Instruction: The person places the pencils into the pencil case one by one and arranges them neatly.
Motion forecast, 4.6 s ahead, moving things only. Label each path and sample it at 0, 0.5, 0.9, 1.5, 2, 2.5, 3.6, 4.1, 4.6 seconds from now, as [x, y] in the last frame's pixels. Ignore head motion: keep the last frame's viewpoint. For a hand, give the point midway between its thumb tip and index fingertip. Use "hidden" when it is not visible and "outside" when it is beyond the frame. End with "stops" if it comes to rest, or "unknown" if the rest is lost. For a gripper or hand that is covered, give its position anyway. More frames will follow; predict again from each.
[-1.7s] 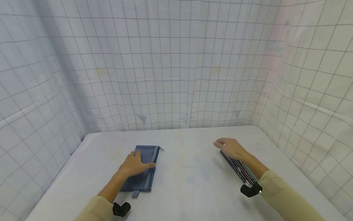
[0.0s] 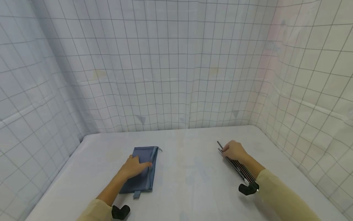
dark striped pencil: [231, 165] [225, 163] [213, 163] [204, 163] [195, 164] [183, 165] [161, 167] [155, 166] [151, 167]
right hand: [217, 153] [212, 149] [201, 149] [192, 150] [184, 151] [171, 152] [153, 154] [150, 152] [149, 151]

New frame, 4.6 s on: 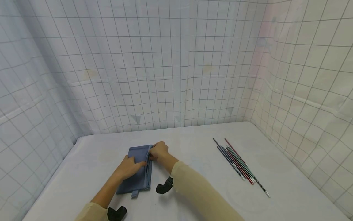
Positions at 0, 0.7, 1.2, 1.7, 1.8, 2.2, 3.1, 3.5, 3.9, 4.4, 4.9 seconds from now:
right hand: [145, 151] [143, 150] [150, 147] [159, 144] [161, 144] [169, 143] [186, 141] [196, 140] [204, 141] [214, 144] [215, 150]

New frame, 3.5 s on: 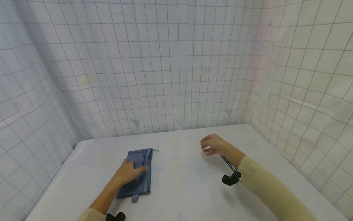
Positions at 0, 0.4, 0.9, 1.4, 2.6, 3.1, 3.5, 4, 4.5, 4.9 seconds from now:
dark striped pencil: [230, 165] [230, 165] [230, 165] [229, 165] [228, 163] [222, 160] [215, 162] [201, 163] [189, 164] [187, 164]
right hand: [195, 143] [203, 144] [213, 147] [215, 152] [213, 152] [208, 149] [201, 149] [188, 151] [178, 151] [176, 152]

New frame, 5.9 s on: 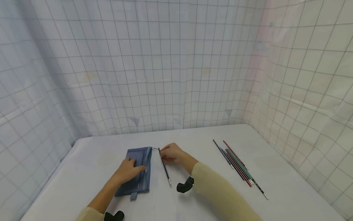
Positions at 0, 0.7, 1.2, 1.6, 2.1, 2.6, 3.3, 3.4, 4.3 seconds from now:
dark striped pencil: [164, 166] [155, 167] [151, 167] [150, 167] [145, 169] [141, 170] stops
right hand: [154, 154] [147, 155] [144, 154] [144, 155] [142, 154] [145, 154] [154, 150] [156, 150] [180, 146]

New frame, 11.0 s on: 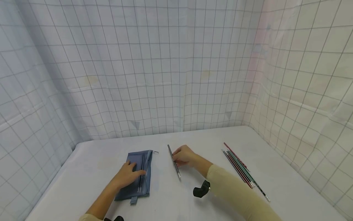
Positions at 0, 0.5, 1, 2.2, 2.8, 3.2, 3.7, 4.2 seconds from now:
blue-gray striped pencil: [174, 162] [163, 169] [156, 172] [149, 172] [142, 172] stops
right hand: [167, 158] [156, 164] [149, 166] [143, 164] [140, 166] [139, 165] [146, 162] [153, 160]

